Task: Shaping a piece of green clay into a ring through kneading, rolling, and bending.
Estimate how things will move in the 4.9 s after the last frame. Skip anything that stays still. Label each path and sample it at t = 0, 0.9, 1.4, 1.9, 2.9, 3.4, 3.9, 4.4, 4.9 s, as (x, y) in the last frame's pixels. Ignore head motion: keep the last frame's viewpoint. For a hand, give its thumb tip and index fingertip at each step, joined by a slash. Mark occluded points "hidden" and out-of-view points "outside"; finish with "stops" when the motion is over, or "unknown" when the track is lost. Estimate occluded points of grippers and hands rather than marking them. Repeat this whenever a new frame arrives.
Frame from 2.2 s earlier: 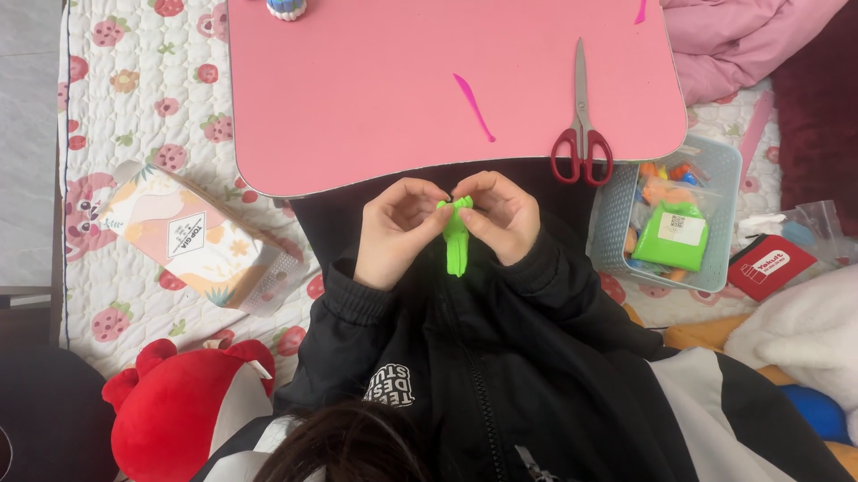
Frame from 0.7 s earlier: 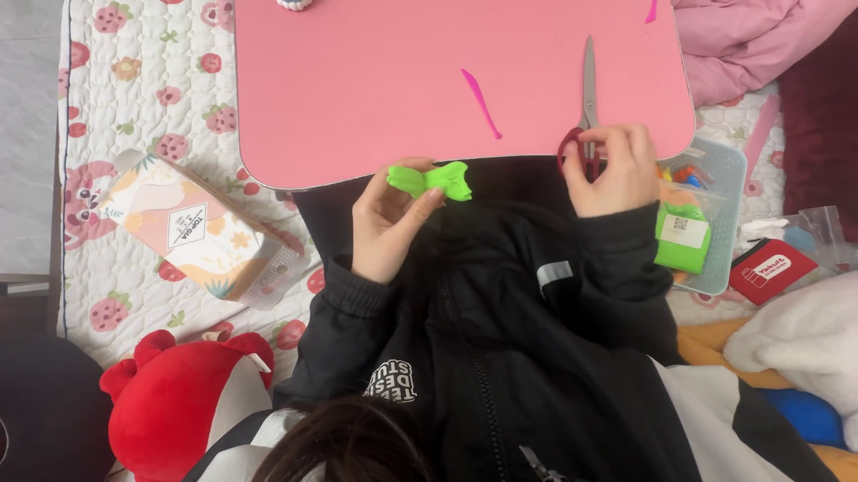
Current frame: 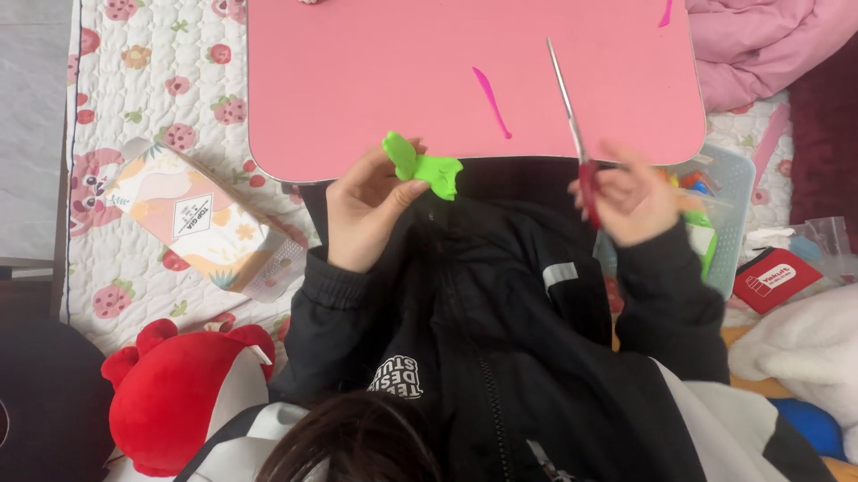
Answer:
green clay piece: (422, 166) (414, 156) (413, 168) (419, 169) (442, 178) (473, 186) (473, 179) (469, 181) (459, 179)
red-handled scissors: (578, 145) (519, 247) (526, 243) (515, 241) (586, 101) (593, 108) stops
left hand: (427, 183)/(412, 145) (405, 165)/(390, 110) (386, 136)/(422, 143) (398, 139)/(429, 145) (439, 154)/(443, 153) (466, 175)/(477, 163) (478, 176)/(472, 159) (468, 179)/(458, 169) (437, 161)/(445, 157)
right hand: (597, 179)/(608, 145) (534, 287)/(516, 241) (539, 278)/(510, 230) (525, 275)/(503, 233) (588, 136)/(602, 106) (472, 173)/(477, 144) (490, 168)/(486, 155) (492, 170)/(490, 162) (492, 170)/(484, 164)

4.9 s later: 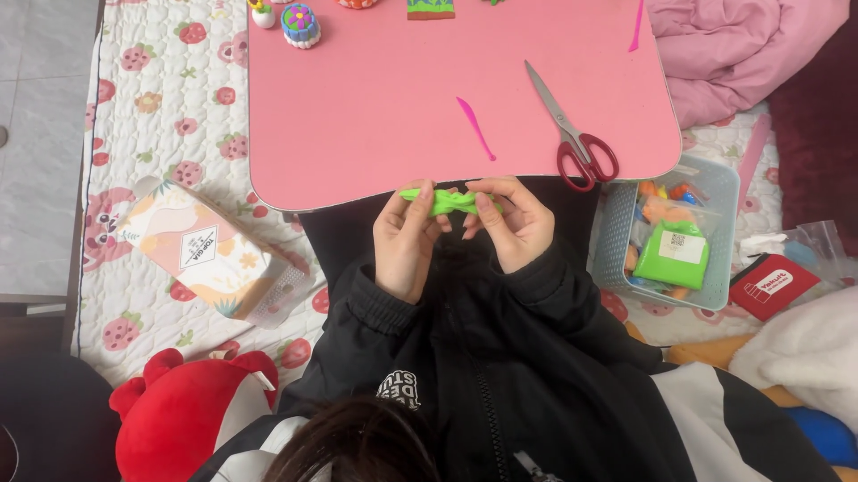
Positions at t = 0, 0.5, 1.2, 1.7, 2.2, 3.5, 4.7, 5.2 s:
green clay piece: (448, 202) (446, 206) (447, 197) (443, 193) (446, 196) (472, 207) (469, 226) (479, 219)
left hand: (426, 186)/(435, 182) (454, 207)/(447, 192) (463, 214)/(420, 177) (470, 222)/(426, 167) (456, 229)/(419, 170) (460, 211)/(458, 189) (454, 206)/(448, 191) (451, 202)/(444, 180)
right hand: (478, 193)/(471, 188) (478, 197)/(468, 189) (468, 208)/(470, 198) (469, 202)/(467, 192) (474, 204)/(471, 193) (476, 199)/(474, 192) (477, 213)/(469, 205) (511, 201)/(505, 162)

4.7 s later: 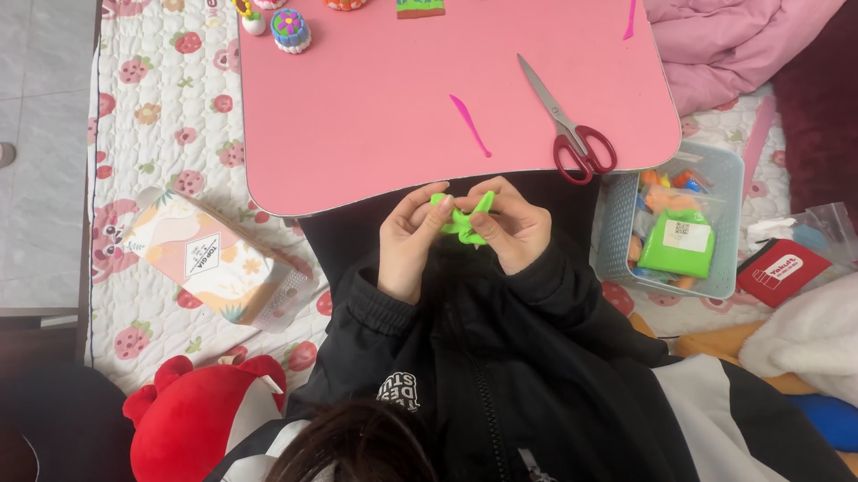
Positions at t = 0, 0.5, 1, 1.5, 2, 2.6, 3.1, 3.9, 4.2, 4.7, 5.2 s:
green clay piece: (464, 222) (473, 215) (456, 227) (464, 225) (475, 210) (462, 218) (473, 218) (451, 206) (457, 210) (451, 210) (461, 208)
left hand: (447, 203)/(443, 187) (444, 199)/(437, 177) (437, 202)/(435, 179) (472, 216)/(461, 193) (462, 211)/(459, 202) (443, 212)/(442, 207) (449, 210)/(468, 212) (439, 201)/(445, 179) (455, 212)/(451, 174) (439, 206)/(436, 177) (453, 221)/(453, 182)
right hand: (470, 210)/(462, 201) (504, 196)/(497, 156) (482, 201)/(492, 192) (455, 210)/(453, 193) (475, 193)/(478, 164) (454, 215)/(456, 196) (465, 209)/(471, 198) (462, 211)/(457, 210) (461, 212)/(458, 200) (440, 240)/(452, 194) (468, 211)/(470, 188)

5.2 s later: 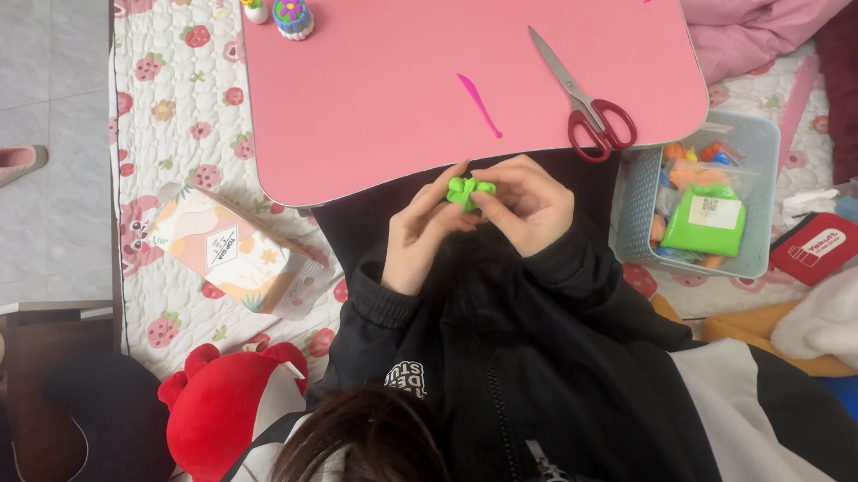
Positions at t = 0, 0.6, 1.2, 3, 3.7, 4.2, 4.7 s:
green clay piece: (468, 191) (478, 191) (470, 149) (462, 153) (420, 141) (376, 136) (447, 151)
left hand: (460, 205)/(458, 165) (472, 186)/(468, 161) (460, 88)/(448, 19) (495, 140)/(476, 40) (356, 131)/(377, 27) (300, 110)/(336, 71) (475, 151)/(457, 73)
right hand: (475, 194)/(476, 170) (462, 155)/(437, 137) (509, 89)/(484, 26) (487, 122)/(476, 73) (480, 109)/(446, 57) (410, 166)/(405, 124) (441, 82)/(441, 11)

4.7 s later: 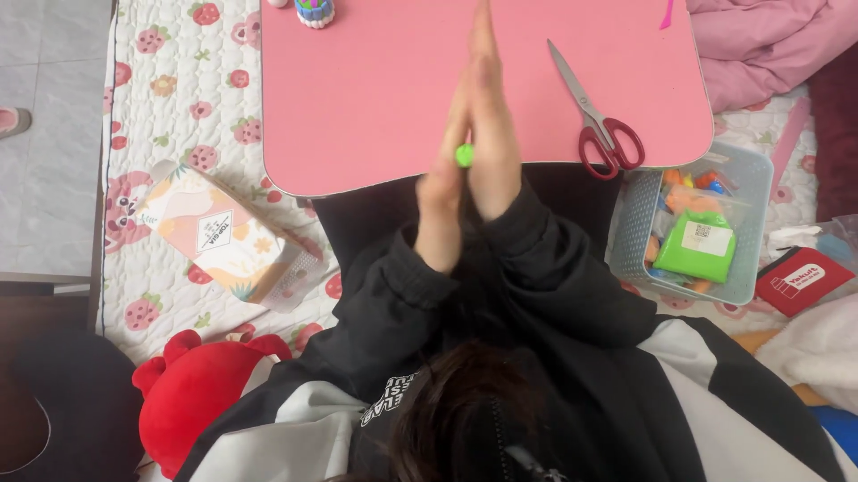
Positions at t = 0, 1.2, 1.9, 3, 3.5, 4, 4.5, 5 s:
green clay piece: (464, 157) (388, 137) (400, 154) (489, 137) (488, 156) (475, 178) (458, 156) (444, 165)
left hand: (493, 159)/(479, 82) (337, 113)/(378, 77) (317, 116)/(325, 104) (511, 149)/(509, 72) (471, 126)/(510, 94) (459, 146)/(474, 118) (428, 151)/(385, 80) (411, 151)/(414, 134)
right hand: (469, 87)/(474, 19) (432, 151)/(430, 105) (430, 171)/(436, 122) (509, 151)/(497, 52) (562, 82)/(512, 19) (544, 99)/(488, 55) (484, 182)/(488, 149) (484, 176)/(483, 156)

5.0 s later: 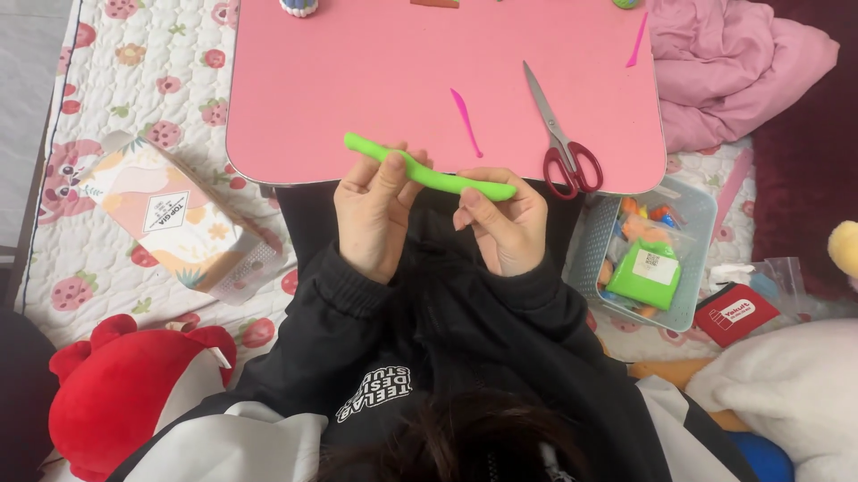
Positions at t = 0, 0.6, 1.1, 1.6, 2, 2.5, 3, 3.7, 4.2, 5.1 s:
green clay piece: (428, 175) (435, 171) (465, 184) (456, 190) (458, 191) (453, 176) (451, 185) (442, 187) (436, 187) (437, 193)
left hand: (397, 158)/(400, 142) (402, 157)/(395, 129) (415, 169)/(423, 154) (391, 167)/(404, 157) (392, 170)/(400, 158) (360, 158)/(385, 141) (359, 160)/(377, 141) (340, 158)/(368, 138) (348, 158)/(365, 137) (357, 167)/(385, 161)
right hand: (465, 191)/(465, 172) (485, 181)/(481, 163) (533, 174)/(510, 162) (548, 179)/(523, 160) (551, 181)/(533, 162) (553, 173)/(539, 142) (554, 176)/(533, 154) (549, 179)/(532, 156) (535, 185)/(519, 160) (511, 189)/(498, 169)

